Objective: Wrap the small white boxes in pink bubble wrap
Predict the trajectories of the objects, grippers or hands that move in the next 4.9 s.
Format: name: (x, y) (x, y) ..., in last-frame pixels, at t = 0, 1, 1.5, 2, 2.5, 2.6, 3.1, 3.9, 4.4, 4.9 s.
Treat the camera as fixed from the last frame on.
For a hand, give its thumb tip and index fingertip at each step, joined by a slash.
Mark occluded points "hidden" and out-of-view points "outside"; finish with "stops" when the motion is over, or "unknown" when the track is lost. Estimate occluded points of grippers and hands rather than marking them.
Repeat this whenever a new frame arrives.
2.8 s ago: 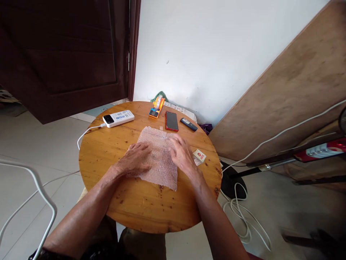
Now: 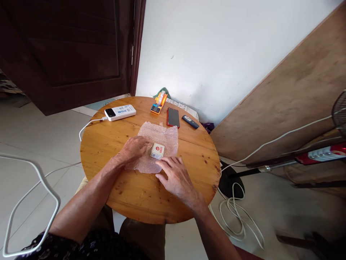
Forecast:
pink bubble wrap sheet: (155, 147) (155, 141) (156, 142) (156, 143) (157, 145) (157, 145) (157, 144) (156, 143) (153, 140) (154, 141)
left hand: (145, 146)/(151, 144) (153, 148)/(151, 150) (153, 149)/(151, 150) (152, 149)/(151, 150) (151, 150)/(150, 151) (151, 150)/(150, 151) (155, 148)/(154, 151) (152, 149)/(153, 147) (153, 149)/(154, 149) (144, 149)/(147, 144)
right hand: (159, 172)/(154, 166) (167, 149)/(165, 152) (165, 151)/(164, 154) (167, 151)/(166, 154) (167, 150)/(168, 155) (167, 150)/(168, 155) (167, 148)/(166, 147) (167, 149)/(162, 148) (157, 157)/(156, 153) (156, 156)/(154, 151)

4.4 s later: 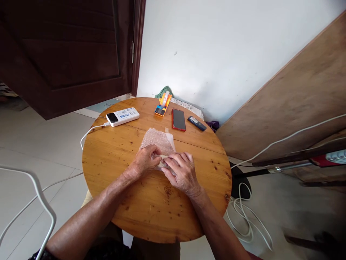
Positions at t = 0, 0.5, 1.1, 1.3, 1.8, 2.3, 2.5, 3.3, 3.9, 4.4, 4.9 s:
pink bubble wrap sheet: (158, 147) (160, 148) (157, 148) (158, 149) (159, 149) (164, 151) (163, 152) (158, 160) (166, 151) (165, 149) (162, 147)
left hand: (159, 157)/(160, 156) (149, 157)/(153, 151) (138, 158)/(132, 151) (139, 157)/(133, 152) (144, 155)/(137, 158) (153, 166)/(152, 147) (157, 171)/(154, 159) (148, 188)/(152, 191) (160, 156)/(161, 158) (160, 156)/(161, 158) (152, 155)/(152, 145)
right hand: (163, 167)/(163, 162) (163, 165)/(160, 159) (162, 165)/(160, 158) (162, 165)/(159, 159) (162, 165)/(160, 157) (175, 162)/(172, 154) (179, 164)/(175, 171) (169, 167)/(166, 155) (180, 162)/(175, 152) (180, 161)/(175, 158) (167, 166)/(163, 158)

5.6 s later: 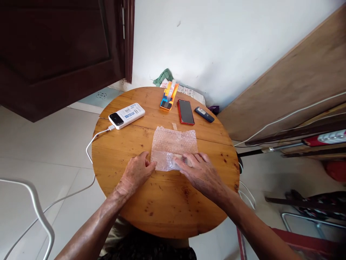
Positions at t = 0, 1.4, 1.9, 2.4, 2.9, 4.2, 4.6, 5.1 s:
small white box with red logo: (173, 161) (185, 165) hidden hidden hidden hidden hidden hidden
pink bubble wrap sheet: (173, 149) (185, 149) (184, 152) (183, 152) (179, 151) (179, 152) (177, 151) (181, 152)
left hand: (153, 162)/(151, 159) (176, 166)/(180, 167) (176, 166)/(181, 166) (177, 166)/(181, 166) (174, 167)/(181, 159) (178, 162)/(185, 159) (178, 162)/(184, 159) (174, 162)/(177, 156)
right hand: (184, 165)/(175, 159) (186, 169)/(186, 152) (193, 163)/(195, 149) (190, 160)/(191, 145) (187, 164)/(183, 148) (188, 155)/(183, 143) (181, 143)/(180, 135) (185, 150)/(184, 150)

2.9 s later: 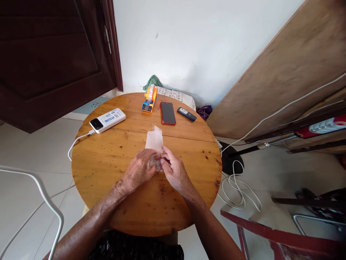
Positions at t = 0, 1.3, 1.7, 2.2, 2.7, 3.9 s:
pink bubble wrap sheet: (155, 149) (155, 149) (156, 149) (156, 149) (157, 165) (157, 155)
left hand: (151, 164)/(157, 156) (154, 159)/(161, 156) (154, 159)/(160, 156) (152, 159)/(155, 153) (150, 163)/(154, 157) (156, 156)/(153, 145)
right hand: (162, 160)/(159, 145) (165, 152)/(159, 140) (160, 141)/(161, 135) (158, 146)/(158, 147) (161, 171)/(154, 164) (157, 157)/(155, 144)

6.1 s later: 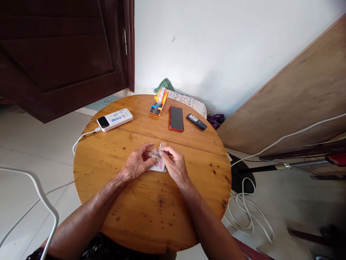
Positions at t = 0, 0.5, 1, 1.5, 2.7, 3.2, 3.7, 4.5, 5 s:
small white box with red logo: (158, 165) (156, 159) (155, 157) (155, 156) stops
left hand: (156, 159)/(154, 145) (154, 153)/(153, 144) (155, 152)/(153, 147) (154, 151)/(151, 146) (151, 152)/(149, 145) (155, 158)/(159, 150) (154, 159)/(157, 156) (154, 159)/(152, 153) (152, 160)/(153, 153)
right hand: (161, 152)/(158, 154) (162, 152)/(158, 154) (161, 157)/(154, 159) (162, 160)/(159, 158) (161, 163)/(161, 144) (156, 164)/(158, 148) (156, 164)/(158, 148) (166, 145)/(166, 141) (159, 136)/(161, 129)

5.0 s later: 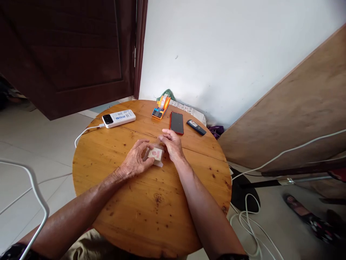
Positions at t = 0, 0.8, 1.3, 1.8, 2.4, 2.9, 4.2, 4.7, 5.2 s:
small strip of clear tape: (160, 138) (157, 150) (157, 150) (158, 149) (158, 148) (157, 151) hidden hidden hidden
right hand: (159, 136)/(161, 130) (160, 147)/(154, 145) (162, 146)/(154, 145) (162, 146)/(153, 144) (162, 147)/(155, 138) (159, 149)/(152, 141) (162, 146)/(156, 139) (162, 145)/(155, 141) (165, 143)/(159, 139)

